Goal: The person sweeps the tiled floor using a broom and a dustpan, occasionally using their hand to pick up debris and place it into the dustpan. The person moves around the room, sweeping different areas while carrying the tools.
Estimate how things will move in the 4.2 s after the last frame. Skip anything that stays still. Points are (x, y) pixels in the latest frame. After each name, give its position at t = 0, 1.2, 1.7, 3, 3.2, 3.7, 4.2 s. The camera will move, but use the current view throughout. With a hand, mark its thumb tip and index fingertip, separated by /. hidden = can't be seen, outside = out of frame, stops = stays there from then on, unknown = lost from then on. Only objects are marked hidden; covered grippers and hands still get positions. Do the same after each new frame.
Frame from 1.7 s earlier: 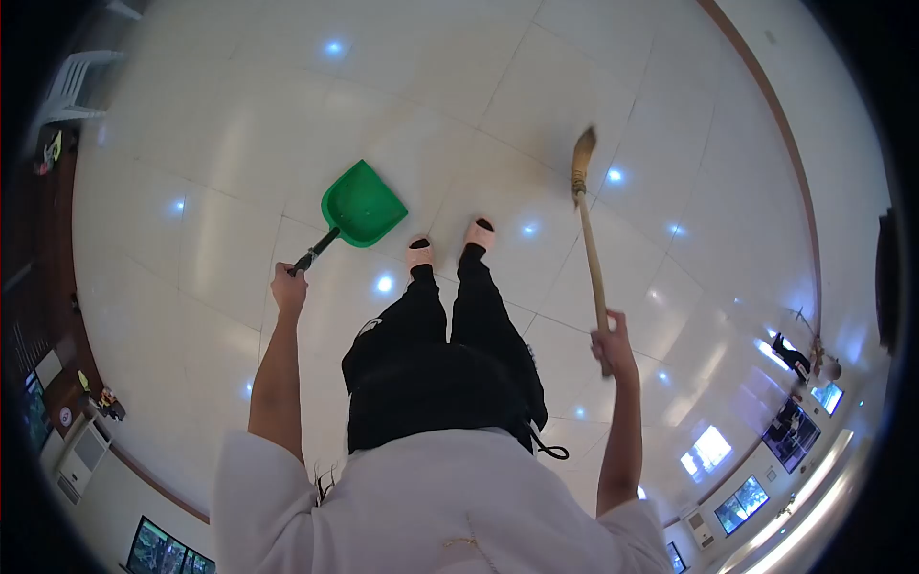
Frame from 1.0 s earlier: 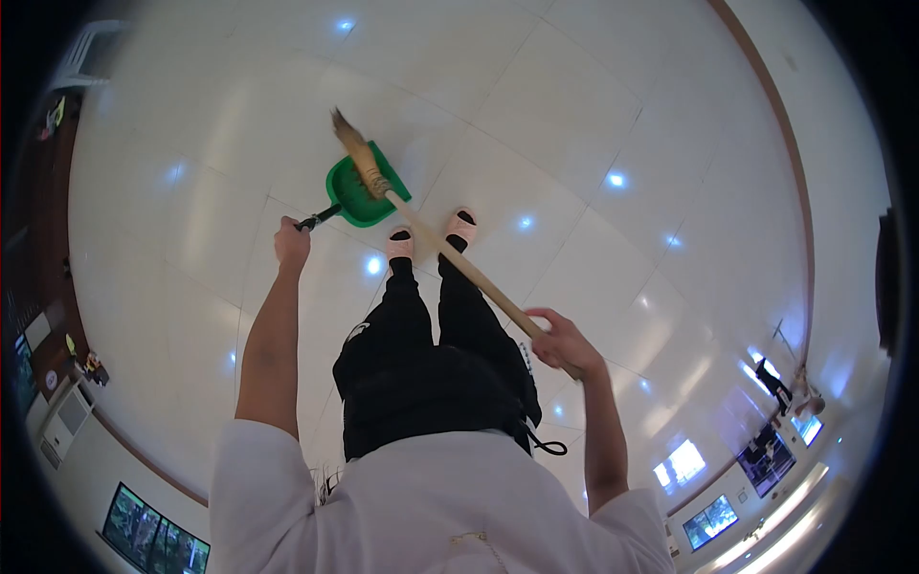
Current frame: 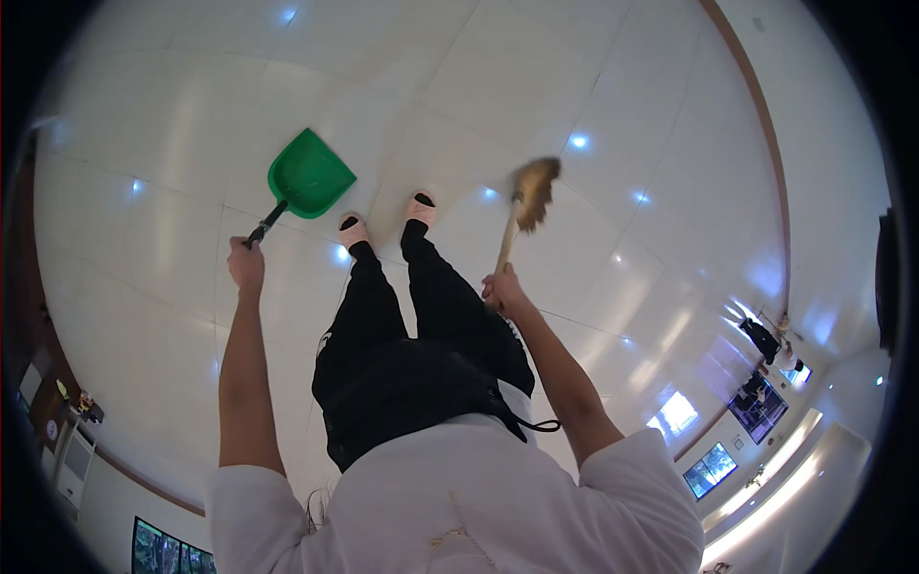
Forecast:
green dustpan with black handle: (304, 184) (277, 191) (276, 195) (276, 179) (271, 172) (263, 180) (266, 171)
straw broom with wooden handle: (514, 222) (423, 106) (352, 186) (449, 73) (459, 46) (311, 118) (329, 60)
right hand: (486, 280)/(494, 267) (454, 194)/(460, 170) (472, 259)/(462, 228) (521, 143)/(520, 123) (481, 88)/(487, 76) (385, 154)/(377, 134) (471, 55)/(453, 46)

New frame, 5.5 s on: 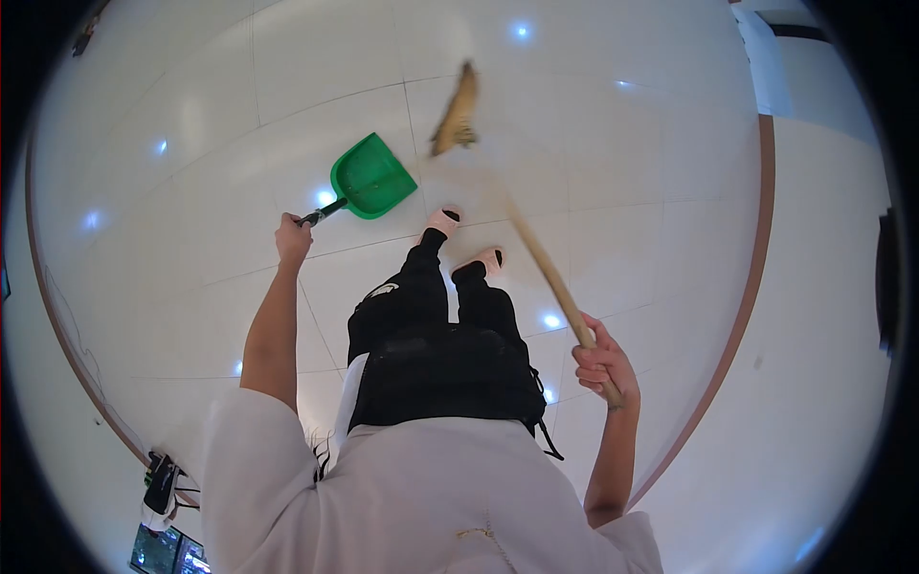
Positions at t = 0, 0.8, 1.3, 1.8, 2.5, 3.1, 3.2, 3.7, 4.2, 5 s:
green dustpan with black handle: (365, 184) (367, 182) (385, 174) (377, 163) (350, 166) (330, 174) (331, 175) (328, 176) (333, 180) (329, 186)
straw broom with wooden handle: (505, 198) (586, 284) (591, 260) (664, 220) (539, 106) (425, 164) (431, 153) (489, 145) (443, 131) (457, 159)
left hand: (304, 221)/(297, 217) (300, 231)/(293, 230) (304, 227)/(296, 229) (310, 211)/(301, 217) (297, 217)/(290, 221) (297, 227)/(288, 229) (297, 225)/(287, 227) (293, 223)/(279, 227) (295, 233)/(289, 233) (297, 228)/(287, 232)
right hand: (578, 354)/(572, 318) (605, 373)/(603, 379) (591, 324)/(585, 320) (660, 292)/(656, 299) (558, 210)/(559, 200) (566, 303)/(552, 278) (577, 307)/(564, 281) (616, 335)/(602, 304) (535, 256)/(528, 230) (583, 346)/(566, 311)

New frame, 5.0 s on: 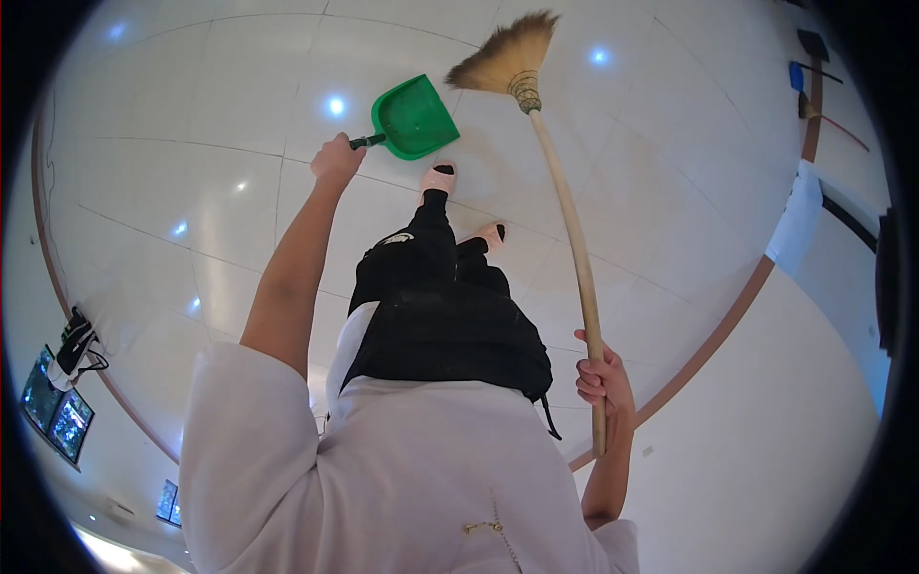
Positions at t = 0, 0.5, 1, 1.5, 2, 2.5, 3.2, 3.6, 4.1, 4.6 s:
green dustpan with black handle: (406, 123) (402, 109) (402, 109) (402, 109) (413, 108) (441, 120) (469, 135) (529, 150) (593, 161) (623, 176)
straw broom with wooden handle: (561, 187) (562, 185) (582, 237) (594, 291) (579, 287) (610, 316) (568, 394) (604, 347) (654, 302) (683, 300)
left hand: (361, 146)/(346, 143) (410, 92)/(406, 77) (387, 91)/(386, 89) (381, 100)/(383, 91) (388, 101)/(390, 82) (383, 150)/(366, 160) (380, 182)/(379, 193) (449, 183)/(447, 196) (523, 184)/(520, 193) (574, 159)/(569, 163)
right hand: (586, 364)/(579, 334) (598, 476)/(593, 437) (599, 484)/(601, 450) (579, 444)/(580, 421) (569, 419)/(567, 401) (592, 430)/(588, 417) (538, 402)/(540, 410) (602, 339)/(599, 346) (627, 298)/(627, 299) (650, 346)/(650, 332)

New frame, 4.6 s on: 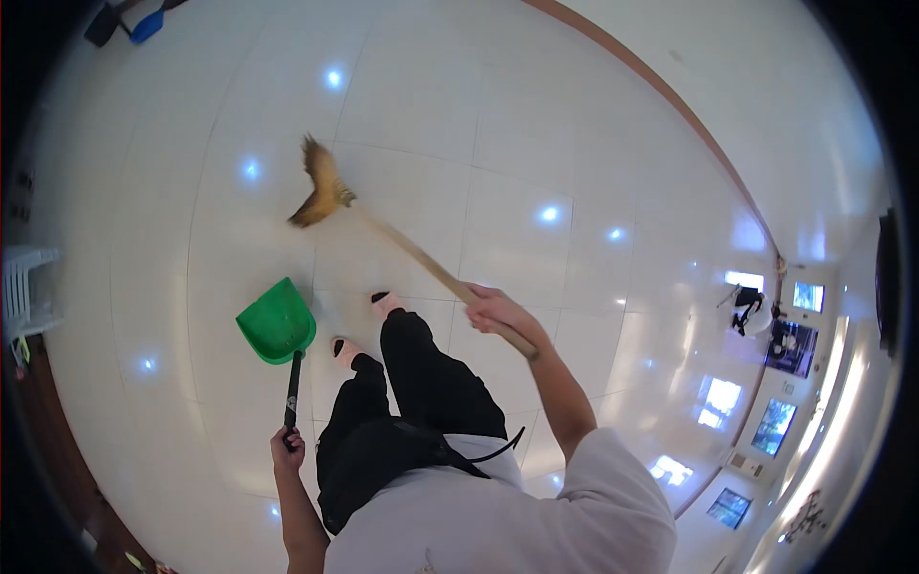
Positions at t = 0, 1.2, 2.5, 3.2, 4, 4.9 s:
green dustpan with black handle: (283, 330) (257, 304) (209, 257) (220, 345) (271, 350) (293, 354)
straw broom with wooden handle: (395, 234) (408, 99) (227, 67) (148, 159) (197, 283) (379, 66)
left hand: (283, 421)/(289, 422) (286, 407)/(295, 403) (240, 388)/(248, 382) (281, 416)/(285, 413) (303, 396)/(310, 409) (364, 428)/(370, 428)
right hand: (470, 307)/(456, 285) (411, 151)/(416, 149) (275, 86)/(268, 69) (234, 102)/(216, 98) (281, 166)/(247, 172) (443, 69)/(449, 69)

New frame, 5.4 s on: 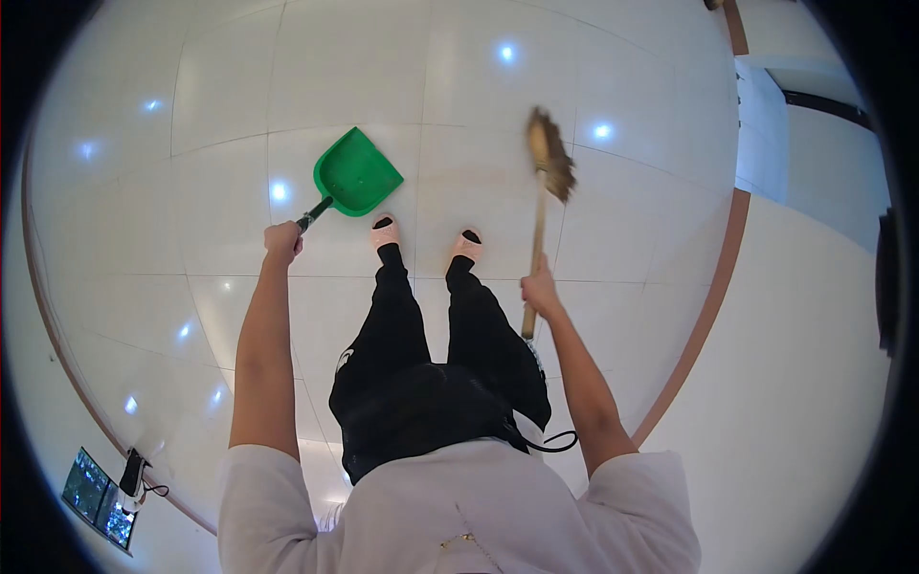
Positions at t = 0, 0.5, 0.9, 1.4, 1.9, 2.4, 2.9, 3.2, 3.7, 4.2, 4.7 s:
green dustpan with black handle: (350, 179) (340, 177) (358, 175) (363, 197) (359, 197) (355, 172) (350, 168) (337, 147) (317, 132) (285, 143) (268, 154)
straw broom with wooden handle: (541, 205) (451, 228) (597, 288) (456, 284) (524, 303) (488, 189) (491, 173) (547, 74) (413, 26) outside (252, 25)
left hand: (296, 225)/(295, 227) (292, 215)/(292, 220) (288, 233)/(289, 225) (298, 228)/(301, 223) (292, 226)/(296, 226) (298, 217)/(299, 219) (297, 223)/(297, 225) (298, 220)/(297, 221) (288, 215)/(289, 218) (285, 222)/(291, 224) (277, 221)/(279, 224)
right hand: (526, 278)/(537, 252) (518, 359)/(532, 314) (568, 353)/(572, 349) (439, 332)/(444, 331) (531, 418)/(530, 397) (484, 267)/(487, 254) (590, 300)/(579, 257) (577, 165)/(578, 135) (503, 65)/(491, 55) (383, 14)/(368, 2) outside

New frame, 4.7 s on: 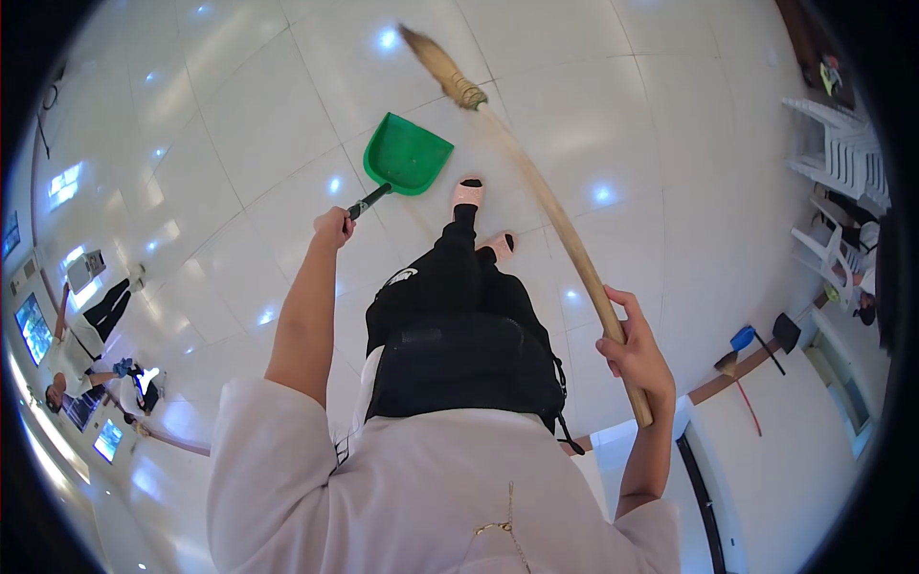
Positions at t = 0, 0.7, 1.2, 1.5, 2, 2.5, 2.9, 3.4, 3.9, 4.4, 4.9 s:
green dustpan with black handle: (401, 164) (374, 138) (374, 138) (374, 138) (374, 138) (374, 138) (374, 138) (356, 96) (367, 64) (404, 9) (472, 21)
straw broom with wooden handle: (530, 169) (579, 169) (595, 187) (660, 120) (708, 183) (662, 164) (659, 165) (644, 154) (644, 153) (607, 179) (627, 229)
left hand: (348, 209)/(347, 212) (364, 164)/(357, 146) (389, 99)/(391, 98) (330, 99)/(333, 100) (330, 137)/(326, 141) (297, 112)/(280, 101) (321, 125)/(301, 101) (312, 143)/(296, 130) (328, 142)/(326, 150) (377, 54)/(375, 59) (442, 59)/(441, 63)
right hand: (605, 344)/(608, 292) (694, 442)/(703, 374) unknown

